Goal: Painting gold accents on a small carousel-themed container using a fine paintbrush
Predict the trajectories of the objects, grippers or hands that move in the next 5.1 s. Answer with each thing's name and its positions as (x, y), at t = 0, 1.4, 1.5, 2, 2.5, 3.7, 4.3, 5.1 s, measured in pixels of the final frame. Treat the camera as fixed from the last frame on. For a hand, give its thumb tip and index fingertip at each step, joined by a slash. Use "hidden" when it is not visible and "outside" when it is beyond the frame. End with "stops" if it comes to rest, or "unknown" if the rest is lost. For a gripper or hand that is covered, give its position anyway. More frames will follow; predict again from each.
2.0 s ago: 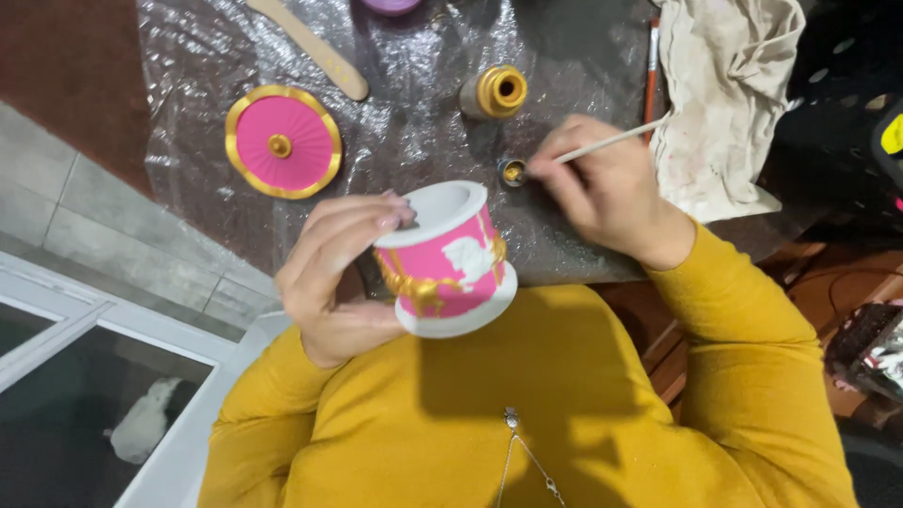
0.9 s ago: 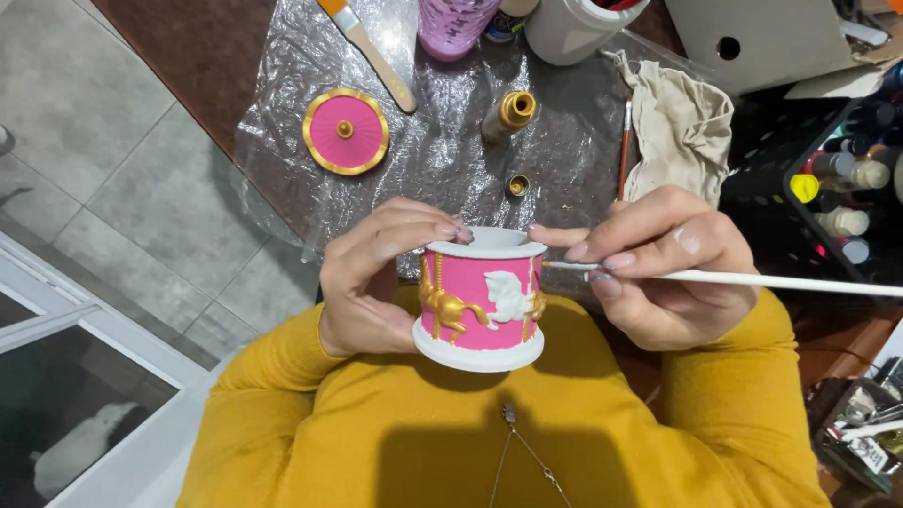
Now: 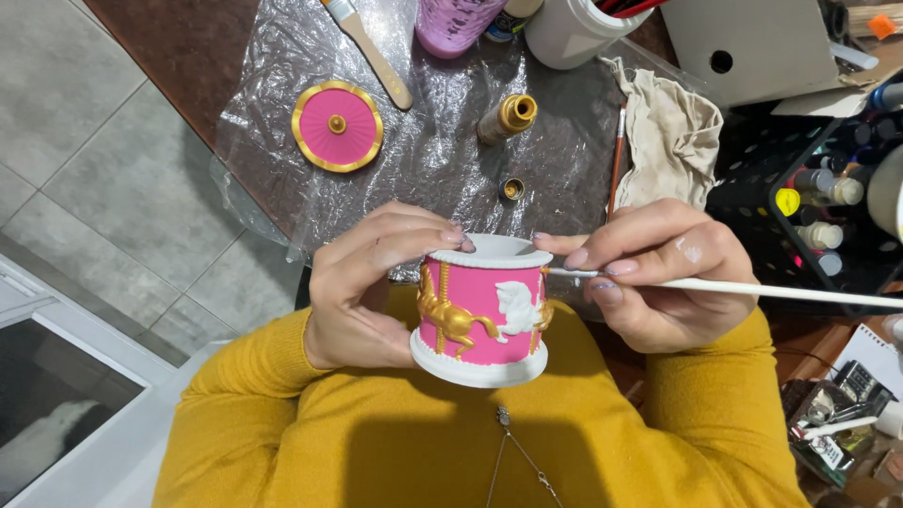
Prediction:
fine white-handled paintbrush: (725, 286) (726, 299) (726, 294) (725, 298) (723, 309) (724, 310) (715, 239) (719, 246)
right hand: (601, 295)/(617, 282) (604, 310)/(608, 295) (609, 309)/(611, 290) (605, 312)/(609, 296) (599, 319)/(602, 303) (596, 321)/(603, 308) (605, 286)/(603, 274) (595, 284)/(604, 273)

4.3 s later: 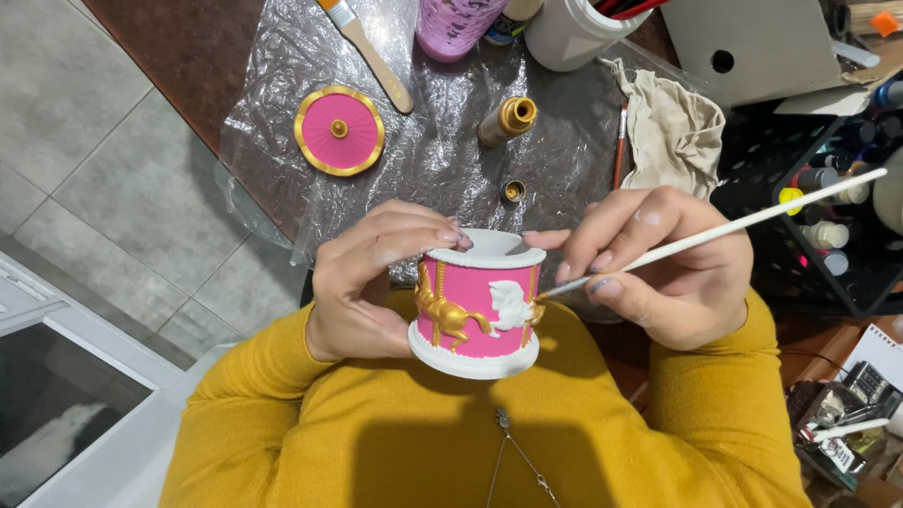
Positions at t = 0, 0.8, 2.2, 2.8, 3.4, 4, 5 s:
pink and white carousel container: (478, 303) (480, 305) (451, 288) (458, 291) (453, 284) (461, 297) (469, 287)
fine white-handled paintbrush: (711, 234) (715, 241) (581, 186) (560, 194) (585, 184) (724, 224) (707, 351)
left hand: (453, 342)/(445, 239) (446, 348)/(446, 242) (435, 329)/(408, 232) (443, 326)/(417, 233) (424, 325)/(411, 219) (440, 333)/(414, 224) (455, 317)/(423, 218)
right hand: (603, 283)/(601, 271) (593, 281)/(602, 270) (532, 198)/(546, 195) (520, 194)/(532, 192) (530, 195)/(543, 188) (702, 241)/(697, 223) (606, 354)/(615, 343)

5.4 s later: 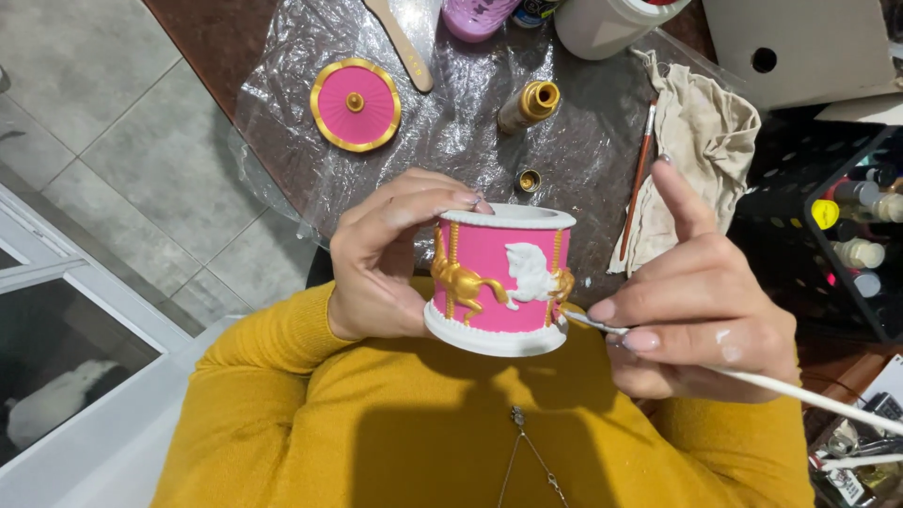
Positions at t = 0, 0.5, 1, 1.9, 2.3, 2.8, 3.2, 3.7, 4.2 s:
pink and white carousel container: (499, 279) (499, 282) (500, 284) (499, 286) (498, 286) (499, 285) (499, 287) (501, 287) (470, 261)
fine white-handled paintbrush: (734, 373) (731, 371) (730, 367) (729, 373) (728, 376) (727, 373) (727, 374) (744, 360) (636, 182)
left hand: (484, 311)/(465, 204) (487, 311)/(465, 206) (485, 314)/(467, 209) (482, 316)/(465, 211) (480, 319)/(464, 211) (482, 318)/(466, 211) (485, 316)/(467, 211) (479, 318)/(466, 212) (462, 283)/(424, 197)
right hand: (623, 377)/(635, 350) (615, 375)/(624, 347) (622, 368)/(630, 344) (603, 371)/(617, 353) (610, 380)/(618, 356) (614, 375)/(621, 355) (617, 374)/(618, 360) (659, 378)/(658, 361) (580, 192)/(583, 184)

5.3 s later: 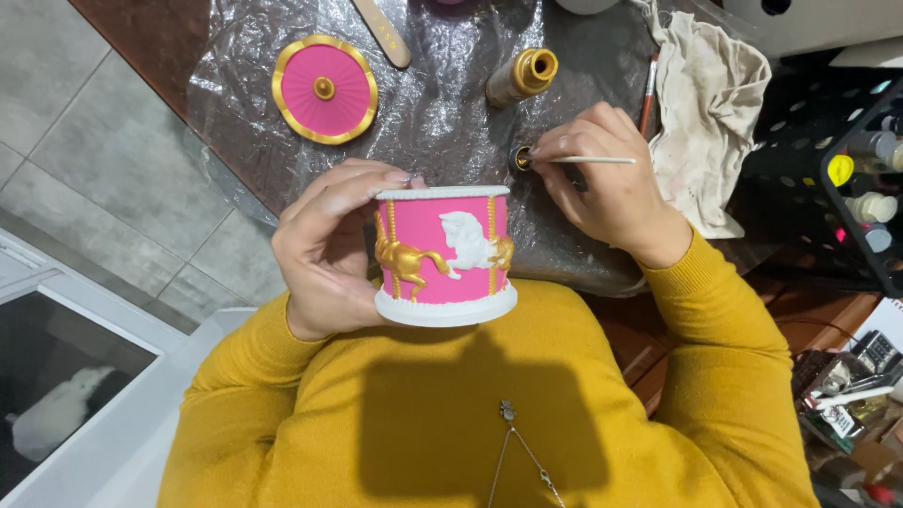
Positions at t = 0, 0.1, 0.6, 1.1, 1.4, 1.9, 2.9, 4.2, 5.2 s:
pink and white carousel container: (444, 255) (446, 256) (450, 255) (464, 275) (451, 287) (430, 298) (423, 298) stops
fine white-handled paintbrush: (580, 159) (577, 161) (716, 160) (756, 290) (750, 314) (738, 310) (732, 305) (726, 316) (723, 323)
left hand: (440, 276)/(395, 185) (439, 280)/(396, 186) (438, 289)/(404, 181) (451, 317)/(433, 209) (449, 328)/(434, 223) (455, 345)/(432, 225) (451, 345)/(426, 220) (454, 338)/(427, 221) (448, 337)/(423, 221)
right hand: (536, 158)/(542, 156) (534, 157)/(540, 157) (625, 151)/(627, 151) (627, 296)/(631, 289) (630, 307)/(610, 290) (598, 310)/(589, 296) (598, 306)/(586, 287) (591, 314)/(580, 298) (584, 312)/(577, 305)

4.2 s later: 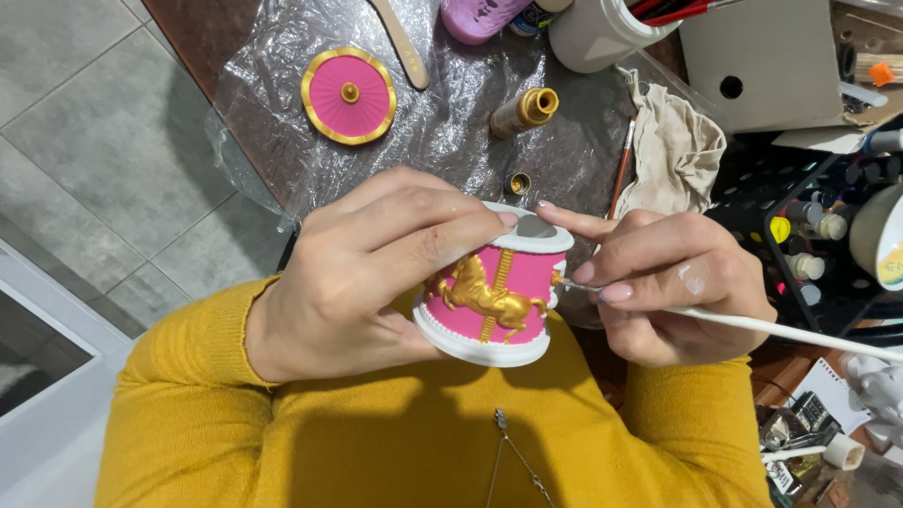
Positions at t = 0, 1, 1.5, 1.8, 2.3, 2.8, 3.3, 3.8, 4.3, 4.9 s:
left hand: (515, 325)/(506, 221) (511, 324)/(502, 221) (512, 328)/(502, 218) (504, 338)/(496, 213) (508, 339)/(495, 205) (507, 338)/(493, 208) (504, 337)/(493, 206) (503, 342)/(491, 209) (508, 336)/(497, 211) (502, 324)/(495, 214)
right hand: (617, 319)/(611, 303) (609, 317)/(607, 310) (607, 320)/(601, 308) (622, 329)/(617, 312) (626, 305)/(612, 300) (614, 299)/(605, 292) stops

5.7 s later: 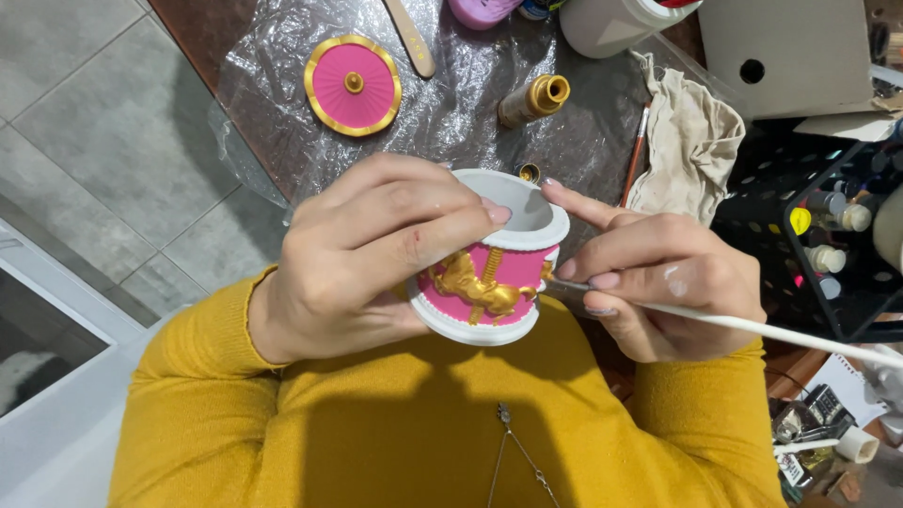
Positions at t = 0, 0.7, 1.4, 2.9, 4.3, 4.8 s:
pink and white carousel container: (488, 258) (481, 257) (480, 255) (480, 254) (464, 254) (470, 249)
fine white-handled paintbrush: (725, 320) (717, 327) (713, 350) (714, 348) (620, 176) (591, 197)
left hand: (494, 293)/(497, 215) (488, 288)/(497, 217) (489, 289)/(506, 218) (491, 286)/(505, 220) (468, 308)/(437, 189) (478, 292)/(450, 186)
right hand: (606, 300)/(599, 290) (598, 305)/(570, 292) (578, 303)/(583, 302) (580, 308)/(577, 308) (563, 187)/(570, 175) (545, 196)/(552, 195)

